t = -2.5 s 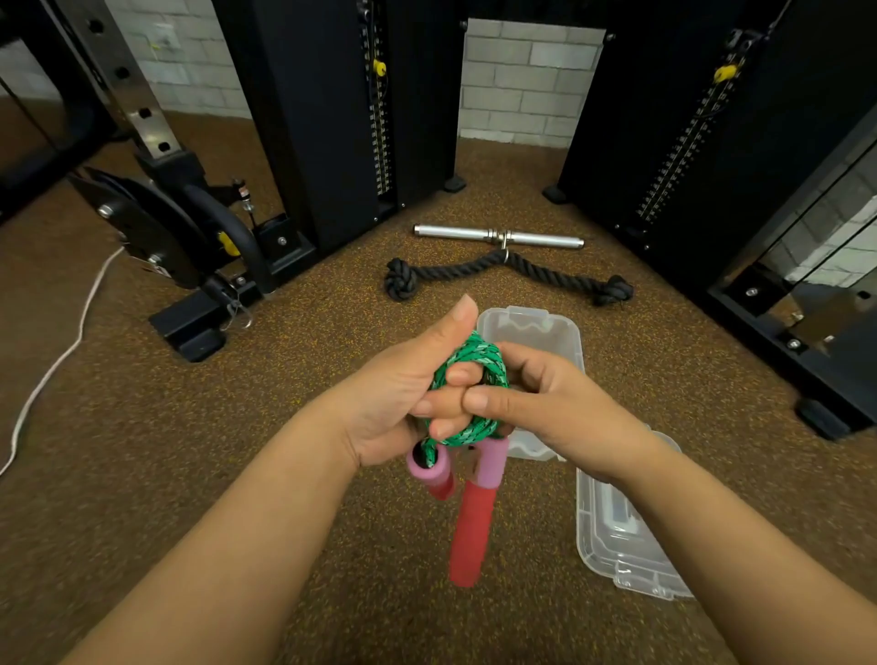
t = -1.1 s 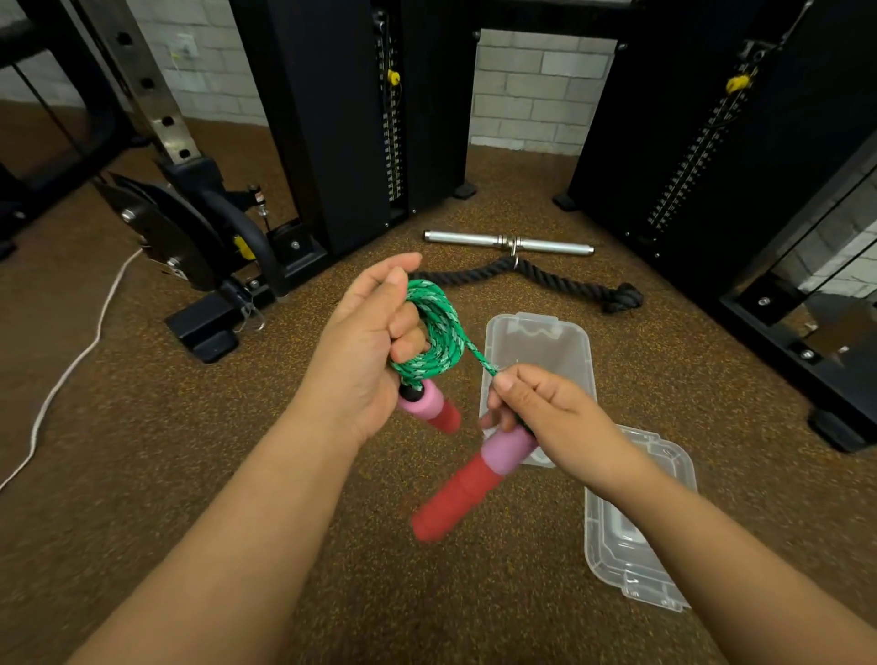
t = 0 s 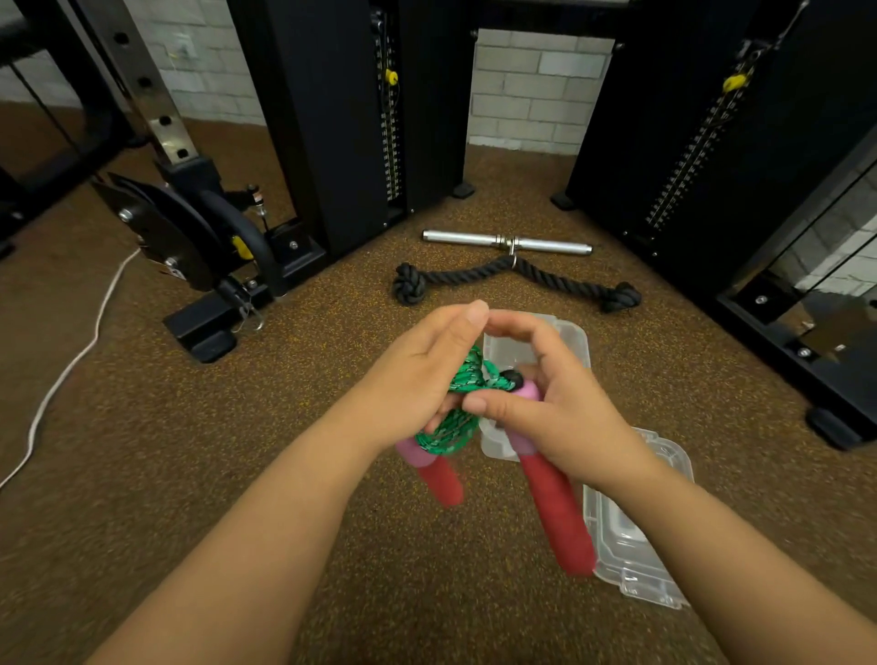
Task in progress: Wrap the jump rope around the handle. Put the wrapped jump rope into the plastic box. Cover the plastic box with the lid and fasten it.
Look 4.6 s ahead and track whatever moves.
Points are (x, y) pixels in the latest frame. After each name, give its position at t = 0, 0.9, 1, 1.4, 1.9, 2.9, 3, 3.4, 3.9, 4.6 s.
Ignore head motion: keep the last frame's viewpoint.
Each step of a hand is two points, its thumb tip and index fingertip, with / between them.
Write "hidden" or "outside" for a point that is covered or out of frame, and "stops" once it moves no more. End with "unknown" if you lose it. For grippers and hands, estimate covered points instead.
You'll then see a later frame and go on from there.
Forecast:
green jump rope with pink and red handles: (477, 418) (495, 385) (496, 386) (484, 408) (522, 394) (528, 377) (526, 388) (523, 404) (522, 420) (545, 405)
left hand: (486, 306)/(509, 314) (476, 358)/(490, 303) (475, 359)/(490, 306) (460, 361)/(484, 328) (511, 351)/(533, 328) (523, 337)/(539, 336) (523, 351)/(538, 351) (529, 371)/(535, 372) (526, 377)/(516, 348) (550, 389)/(554, 354)
right hand: (461, 404)/(475, 322) (489, 380)/(486, 364) (489, 379)/(491, 365) (469, 432)/(458, 397) (512, 458)/(508, 437) (518, 401)/(516, 384) (519, 409)/(516, 393) (514, 419)/(521, 414) (522, 397)/(549, 364) (577, 388)/(563, 369)

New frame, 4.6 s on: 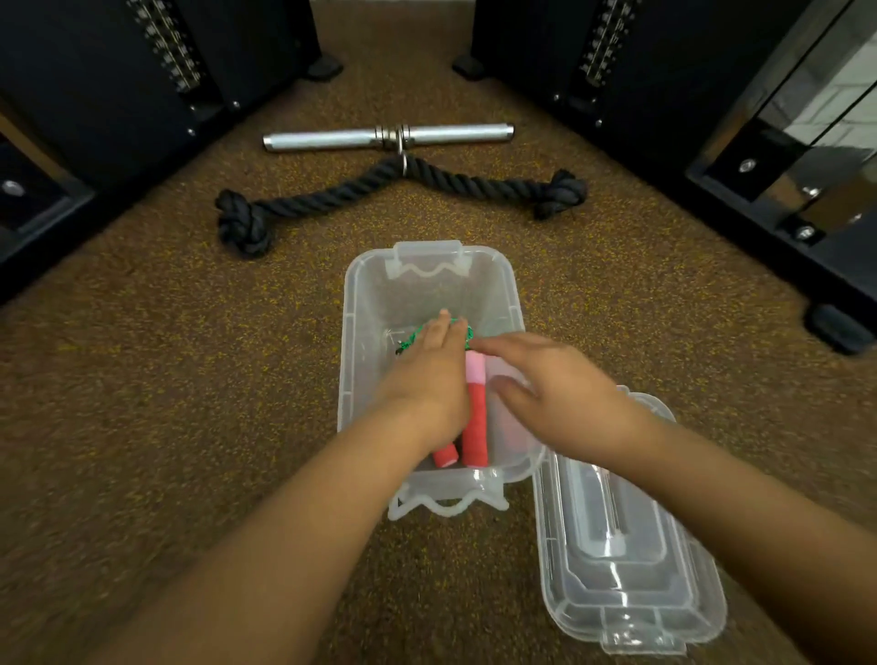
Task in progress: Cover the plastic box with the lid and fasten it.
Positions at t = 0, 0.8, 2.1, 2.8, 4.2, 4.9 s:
green jump rope with pink and red handles: (463, 384) (444, 400) stops
clear plastic lid with white handle: (623, 521) (608, 507) (635, 431) (433, 329) (439, 372) (441, 378)
left hand: (459, 371)/(460, 309) (565, 615)/(611, 543) (637, 496)/(587, 409) (371, 349)/(372, 335) (361, 408)/(330, 379) (444, 542)/(451, 419)
right hand: (497, 371)/(470, 340) (711, 584)/(721, 542) (752, 521)/(739, 446) (527, 350)/(526, 309) (521, 400)/(535, 352) (494, 531)/(483, 465)

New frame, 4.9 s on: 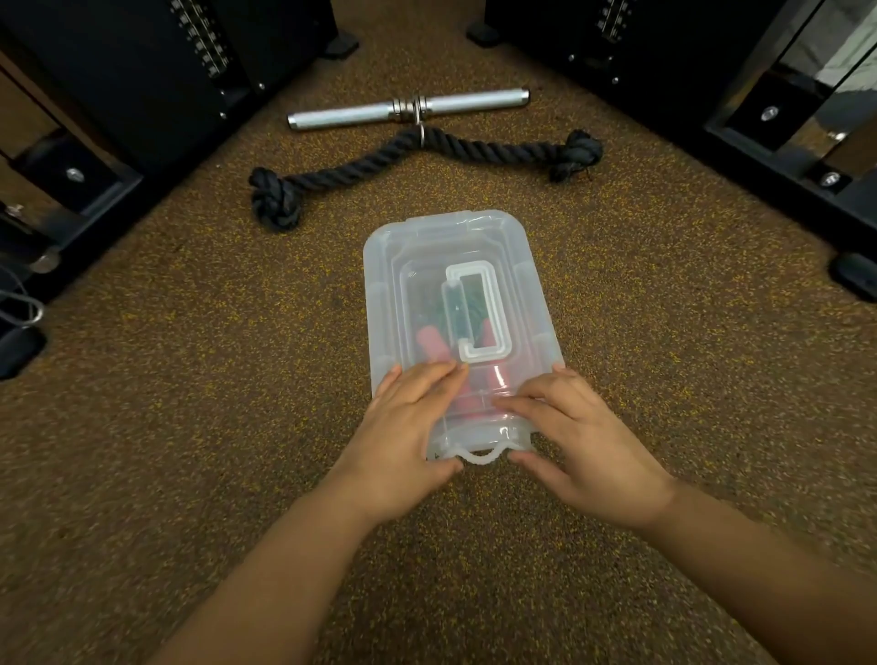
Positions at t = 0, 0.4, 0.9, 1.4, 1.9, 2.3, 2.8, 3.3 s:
clear plastic lid with white handle: (462, 326) (463, 323) (462, 337) (469, 345) stops
left hand: (467, 459)/(471, 353) (464, 451)/(470, 352) (464, 462)/(468, 365) (449, 250)/(426, 210) (445, 241)/(423, 204) (483, 267)/(422, 204) (492, 268)/(435, 208) (464, 259)/(445, 207)
right hand: (511, 451)/(500, 396) (511, 442)/(501, 398) (507, 465)/(493, 419) (483, 210)/(487, 213) (448, 229)/(452, 251) (450, 240)/(450, 208) (451, 243)/(451, 212) (465, 236)/(459, 220)

